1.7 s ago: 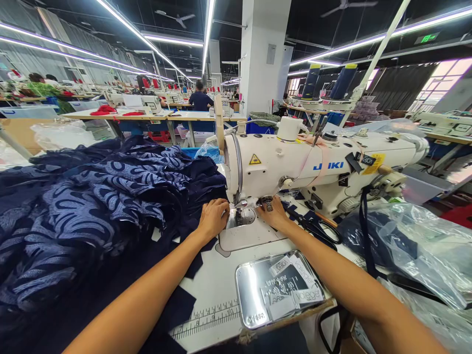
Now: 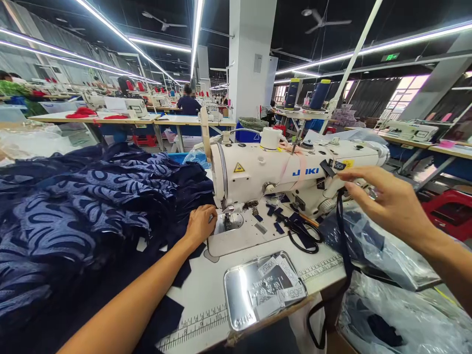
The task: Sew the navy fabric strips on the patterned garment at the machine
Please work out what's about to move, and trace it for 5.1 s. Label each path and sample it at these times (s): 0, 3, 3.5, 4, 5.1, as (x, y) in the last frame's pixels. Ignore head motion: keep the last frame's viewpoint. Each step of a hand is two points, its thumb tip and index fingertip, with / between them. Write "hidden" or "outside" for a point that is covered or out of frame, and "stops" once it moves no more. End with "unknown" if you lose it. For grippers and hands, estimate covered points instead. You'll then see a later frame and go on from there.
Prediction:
navy patterned garment: (136, 264) (136, 264) (136, 264) (136, 264) (158, 285)
left hand: (214, 218)/(217, 219) (219, 213)/(218, 214) (215, 216)/(216, 218) (194, 217)/(198, 216) (182, 233)/(187, 227)
right hand: (349, 187)/(337, 179) (354, 322)/(342, 327) (345, 339)/(329, 334) outside (192, 236)/(188, 232)

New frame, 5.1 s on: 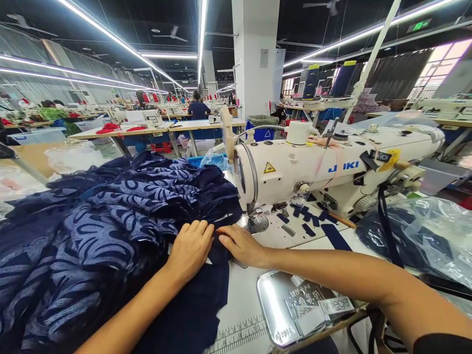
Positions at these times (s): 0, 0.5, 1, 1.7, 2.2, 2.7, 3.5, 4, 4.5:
navy patterned garment: (193, 290) (198, 300) (227, 286) (241, 301) (231, 322) (228, 327) (229, 305) (225, 313) (226, 327)
left hand: (209, 236)/(212, 230) (219, 260)/(213, 274) (257, 262)/(249, 275) (271, 267)/(263, 278) (253, 265)/(247, 271) (258, 241)/(250, 253) (254, 256)/(268, 243) (250, 254)/(266, 245) (255, 256)/(266, 248)
right hand: (219, 239)/(214, 235) (217, 225)/(215, 217) (213, 217)/(212, 206) (298, 224)/(297, 226) (286, 233)/(282, 223) (240, 353)/(255, 334) (301, 236)/(292, 234) (283, 219)/(274, 217) (265, 230)/(266, 229)

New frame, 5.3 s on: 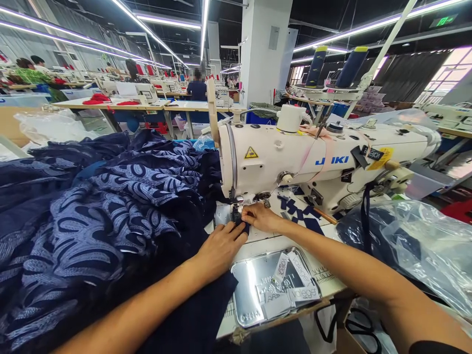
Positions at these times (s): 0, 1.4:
navy patterned garment: (193, 310) (193, 294)
left hand: (234, 243)/(243, 239) (238, 244)/(239, 224)
right hand: (243, 219)/(246, 222) (250, 228)/(244, 226)

